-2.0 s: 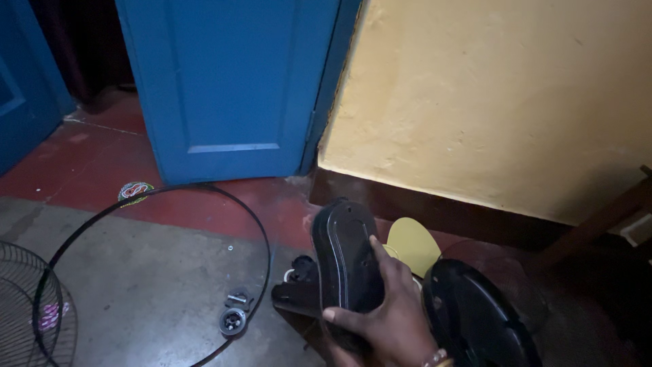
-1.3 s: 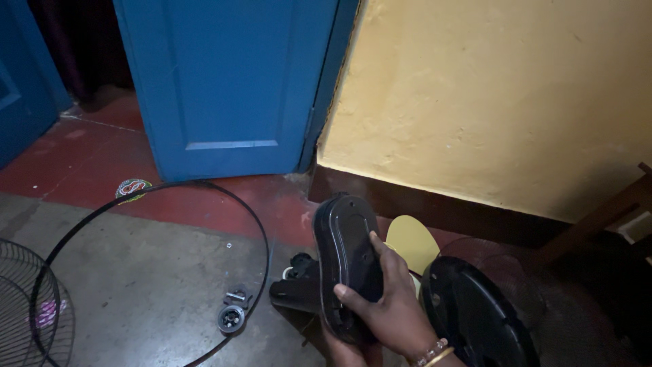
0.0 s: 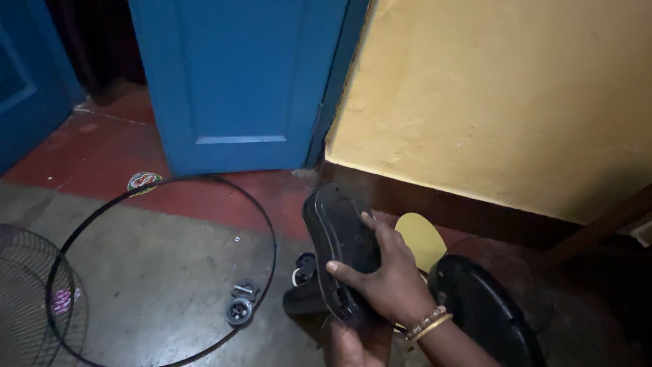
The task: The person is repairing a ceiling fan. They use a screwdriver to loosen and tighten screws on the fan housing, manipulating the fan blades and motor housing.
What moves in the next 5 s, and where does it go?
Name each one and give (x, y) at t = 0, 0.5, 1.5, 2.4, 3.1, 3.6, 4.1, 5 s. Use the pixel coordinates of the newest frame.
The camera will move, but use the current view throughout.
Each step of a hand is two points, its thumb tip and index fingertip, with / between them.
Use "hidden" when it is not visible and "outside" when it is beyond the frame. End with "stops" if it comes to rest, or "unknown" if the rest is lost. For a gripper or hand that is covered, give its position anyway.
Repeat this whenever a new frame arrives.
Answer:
black fan housing with oval cover: (344, 257) (339, 259) (343, 273) (335, 298) (338, 297) (349, 293) (352, 296) (345, 290)
right hand: (330, 271)/(368, 212) (330, 255)/(369, 214) (326, 279)/(366, 258) (352, 251)/(338, 261) (362, 253)/(354, 247) (379, 248)/(367, 256) (366, 253)/(350, 253) (347, 258)/(356, 241)

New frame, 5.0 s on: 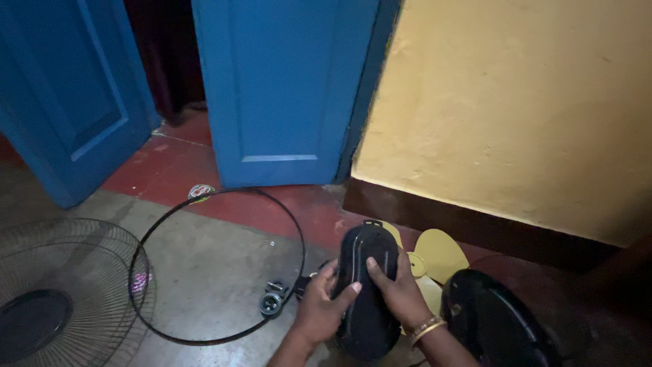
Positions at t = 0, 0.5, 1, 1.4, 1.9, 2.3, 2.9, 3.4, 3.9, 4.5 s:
black fan housing with oval cover: (368, 291) (372, 289) (372, 293) (366, 285) (361, 274) (350, 262) (335, 256) (337, 247) (351, 241) (350, 239)
left hand: (357, 287)/(351, 262) (362, 292)/(351, 262) (364, 299)/(354, 269) (350, 284)/(345, 258) (345, 263)/(337, 244) (340, 247)/(330, 242) (327, 237)/(325, 237) (325, 228)/(333, 233) (321, 232)/(340, 238) (322, 231)/(340, 238)
right hand: (370, 261)/(381, 248) (354, 273)/(394, 233) (354, 278)/(401, 238) (370, 268)/(373, 257) (380, 267)/(367, 272) (388, 260)/(373, 269) (377, 264)/(360, 269) (355, 268)/(383, 241) (337, 253)/(366, 222) (336, 244)/(366, 226)

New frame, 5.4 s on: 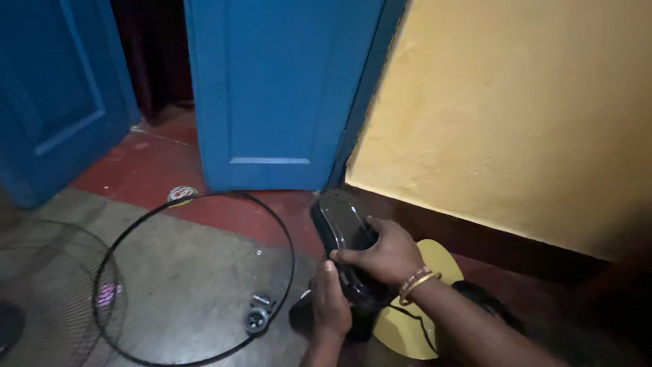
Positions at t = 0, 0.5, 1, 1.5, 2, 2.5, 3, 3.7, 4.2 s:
left hand: (328, 264)/(345, 265) (343, 277)/(345, 253) (375, 288)/(349, 262) (376, 286)/(352, 258) (378, 286)/(350, 258) (378, 284)/(349, 257) (378, 287)/(348, 259) (378, 292)/(352, 265) (374, 287)/(354, 262)
right hand: (339, 259)/(366, 235) (335, 248)/(363, 235) (333, 246)/(367, 210) (350, 238)/(382, 213) (339, 246)/(374, 216) (336, 250)/(374, 217) (332, 245)/(374, 217) (333, 243)/(377, 221) (351, 239)/(373, 214)

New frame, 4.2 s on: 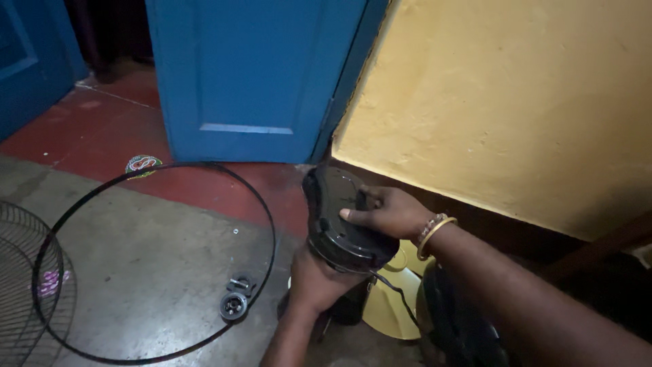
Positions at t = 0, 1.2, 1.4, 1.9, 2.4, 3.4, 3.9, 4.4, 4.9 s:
right hand: (344, 217)/(365, 189) (339, 203)/(363, 202) (320, 217)/(357, 201) (333, 198)/(358, 194) (322, 208)/(372, 186) (337, 209)/(356, 209) (326, 212)/(372, 199) (326, 206)/(361, 208) (322, 211)/(361, 208)

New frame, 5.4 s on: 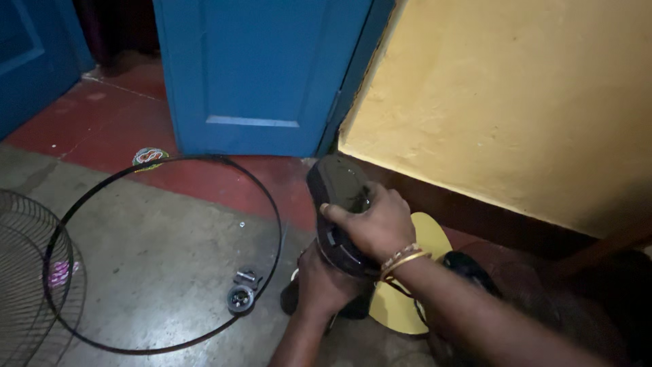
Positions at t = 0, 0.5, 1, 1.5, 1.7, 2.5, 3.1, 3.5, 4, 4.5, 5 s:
black fan housing with oval cover: (348, 218) (345, 220) (346, 224) (350, 223) (351, 223) (350, 231) (354, 257) (352, 264) (354, 269) (350, 268) (358, 271)
left hand: (377, 268)/(346, 230) (375, 267)/(341, 233) (351, 272)/(337, 236) (352, 269)/(339, 230) (348, 271)/(340, 236) (360, 273)/(342, 237) (309, 229)/(344, 218) (331, 240)/(334, 211) (313, 238)/(340, 217) (309, 243)/(327, 220) (318, 232)/(324, 207)
right hand: (325, 212)/(363, 196) (324, 213)/(367, 183) (324, 220)/(362, 188) (325, 216)/(366, 182) (325, 216)/(367, 182) (334, 217)/(364, 185) (340, 264)/(366, 189) (342, 262)/(376, 194) (339, 261)/(368, 200) (331, 264)/(357, 195) (340, 288)/(372, 200)

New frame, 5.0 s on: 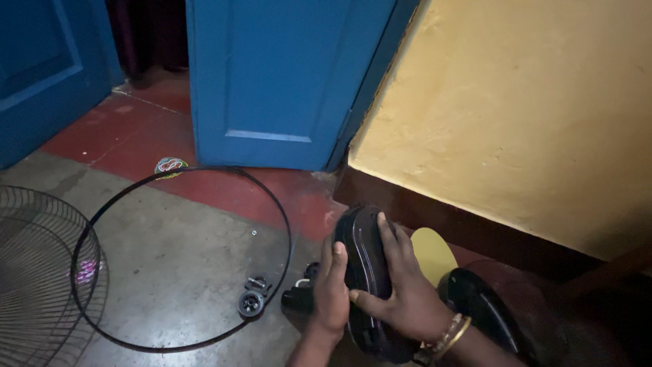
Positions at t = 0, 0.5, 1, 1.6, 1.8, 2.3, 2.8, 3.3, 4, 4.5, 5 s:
black fan housing with oval cover: (371, 282) (366, 280) (366, 274) (357, 273) (360, 275) (348, 289) (348, 300) (350, 322) (347, 331) (366, 346) (357, 343)
left hand: (334, 243)/(340, 219) (326, 242)/(343, 226) (357, 242)/(354, 220) (334, 231)/(355, 239) (340, 234)/(351, 235) (328, 235)/(291, 250) (345, 256)/(296, 263) (364, 288)/(299, 279) (327, 277)/(308, 294) (354, 295)/(329, 313) (354, 284)/(318, 298)
right hand: (353, 297)/(386, 215) (358, 266)/(373, 216) (394, 266)/(401, 222) (409, 281)/(391, 285) (407, 283)/(388, 290) (399, 309)/(384, 311) (393, 325)/(384, 319) (388, 312)/(369, 306) (374, 318)/(359, 308) (394, 283)/(372, 281) (380, 275)/(374, 271)

